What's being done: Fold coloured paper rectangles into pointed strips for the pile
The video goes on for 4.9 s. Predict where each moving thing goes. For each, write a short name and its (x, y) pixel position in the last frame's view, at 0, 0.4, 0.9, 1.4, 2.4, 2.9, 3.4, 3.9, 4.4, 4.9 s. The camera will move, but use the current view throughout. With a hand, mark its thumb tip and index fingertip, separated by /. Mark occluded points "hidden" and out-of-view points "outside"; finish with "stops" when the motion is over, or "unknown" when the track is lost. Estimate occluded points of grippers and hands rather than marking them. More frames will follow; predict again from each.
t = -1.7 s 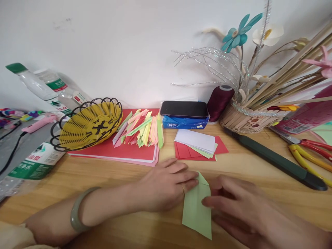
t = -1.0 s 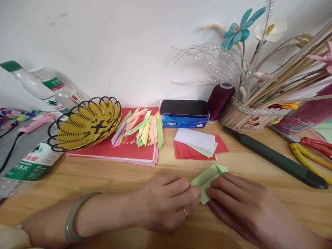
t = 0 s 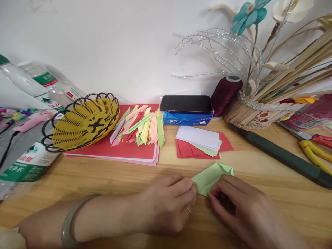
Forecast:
light green paper rectangle: (211, 178) (211, 178) (211, 177) (212, 177) (212, 193) (220, 207) (216, 204) (217, 206) stops
left hand: (195, 204)/(194, 197) (193, 202)/(197, 195) (196, 202)/(204, 194) (197, 204)/(202, 194) (194, 192)/(193, 191) (194, 191)/(198, 185) (196, 187)/(201, 180) (195, 188)/(200, 182) (194, 191)/(200, 183) (193, 191)/(203, 180)
right hand: (215, 191)/(216, 201) (216, 189)/(217, 200) (216, 189)/(216, 199) (215, 189)/(217, 201) (218, 220)/(198, 209) (218, 181)/(218, 181) (213, 175)/(214, 180) (223, 189)/(209, 185) (229, 196)/(209, 185) (231, 198)/(210, 187)

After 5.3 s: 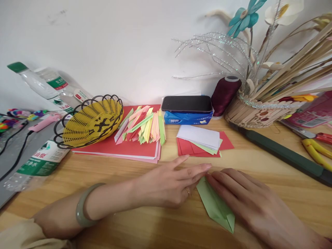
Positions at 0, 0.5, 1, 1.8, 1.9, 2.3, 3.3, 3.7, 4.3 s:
light green paper rectangle: (215, 202) (215, 201) (216, 201) (203, 172) (203, 174) (203, 174) (202, 171) stops
left hand: (193, 186)/(204, 177) (192, 184)/(201, 176) (192, 184)/(201, 177) (190, 176)/(185, 174) (190, 178)/(185, 177) (195, 182)/(187, 180) (188, 174)/(189, 178) stops
right hand: (229, 193)/(206, 182) (232, 192)/(212, 188) (224, 186)/(204, 177) (225, 186)/(217, 181) (227, 187)/(217, 184) (223, 185)/(219, 187) (219, 172)/(222, 183) stops

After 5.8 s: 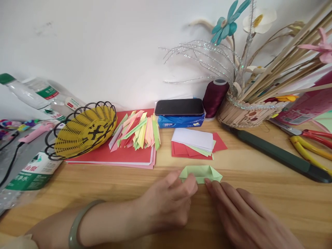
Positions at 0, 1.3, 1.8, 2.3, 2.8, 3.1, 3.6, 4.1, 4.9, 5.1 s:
light green paper rectangle: (201, 174) (195, 195) (196, 176) (197, 174) (196, 174) (196, 174) (194, 171) (195, 171) (195, 171) (190, 171)
left hand: (191, 195)/(193, 190) (195, 192)/(199, 180) (189, 184)/(184, 184) (182, 175)/(177, 181) (184, 179)/(186, 172) (185, 178)/(186, 174) (186, 177)/(187, 178) (188, 178)/(184, 180) (183, 172)/(181, 176) (183, 172)/(181, 174)
right hand: (230, 215)/(209, 193) (217, 219)/(194, 211) (227, 186)/(207, 171) (218, 183)/(209, 175) (220, 184)/(206, 178) (216, 184)/(203, 175) (213, 177)/(206, 176) (210, 174)/(208, 177) (212, 181)/(198, 171) (217, 193)/(191, 178)

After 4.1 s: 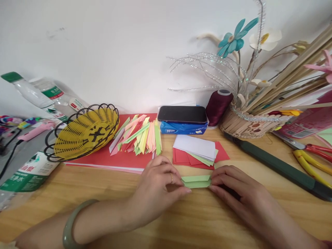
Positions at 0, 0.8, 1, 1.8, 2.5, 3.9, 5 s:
light green paper rectangle: (196, 181) (196, 181) (191, 181) (200, 177) (200, 176) (202, 185) (202, 188)
left hand: (189, 188)/(185, 190) (184, 181)/(181, 185) (183, 181)/(181, 183) (183, 192)/(191, 186) (184, 197)/(192, 189) (186, 211)/(195, 197) (194, 200)/(194, 195)
right hand: (212, 185)/(209, 188) (214, 194)/(200, 182) (219, 207)/(192, 189) (209, 211)/(193, 191) (209, 212)/(193, 191) (218, 181)/(215, 178) (222, 228)/(210, 182)

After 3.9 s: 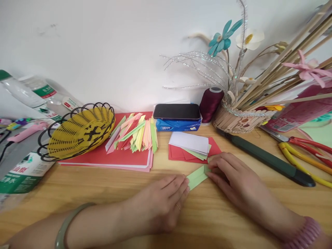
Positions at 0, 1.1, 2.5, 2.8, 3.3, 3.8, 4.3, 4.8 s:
light green paper rectangle: (197, 178) (196, 180) (196, 179) (194, 179) (195, 177) (214, 192) (213, 197) (222, 200)
left hand: (182, 202)/(190, 189) (188, 191)/(189, 187) (185, 175)/(183, 177) (181, 174)/(179, 175) (189, 179)/(187, 181) (211, 195)/(208, 196) (195, 195)/(193, 217) (205, 197)/(204, 203)
right hand: (211, 173)/(209, 171) (214, 216)/(203, 174) (205, 172)/(205, 179) (204, 174)/(205, 179) (207, 176)/(209, 179) (221, 194)/(215, 199) (234, 198)/(229, 205) (233, 207)/(223, 206)

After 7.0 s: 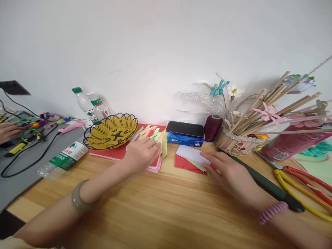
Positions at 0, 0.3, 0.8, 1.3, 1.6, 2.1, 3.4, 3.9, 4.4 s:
white paper rectangle: (193, 155) (194, 156) (195, 175) (196, 195) (196, 196) (196, 196) (195, 197) (197, 198) (197, 193)
left hand: (160, 146)/(157, 147) (183, 165)/(183, 159) (184, 175)/(184, 174) (185, 194)/(186, 197) (181, 190)/(186, 190) (179, 189)/(180, 190) (175, 187)/(178, 188) (176, 190)/(180, 190) (186, 197)/(192, 193)
right hand: (206, 165)/(202, 158) (205, 165)/(201, 168) (215, 184)/(202, 178) (211, 199)/(206, 199) (211, 196)/(209, 196) (211, 189)/(211, 191) (208, 188)/(213, 195) (209, 192)/(214, 195) (205, 220)/(195, 196)

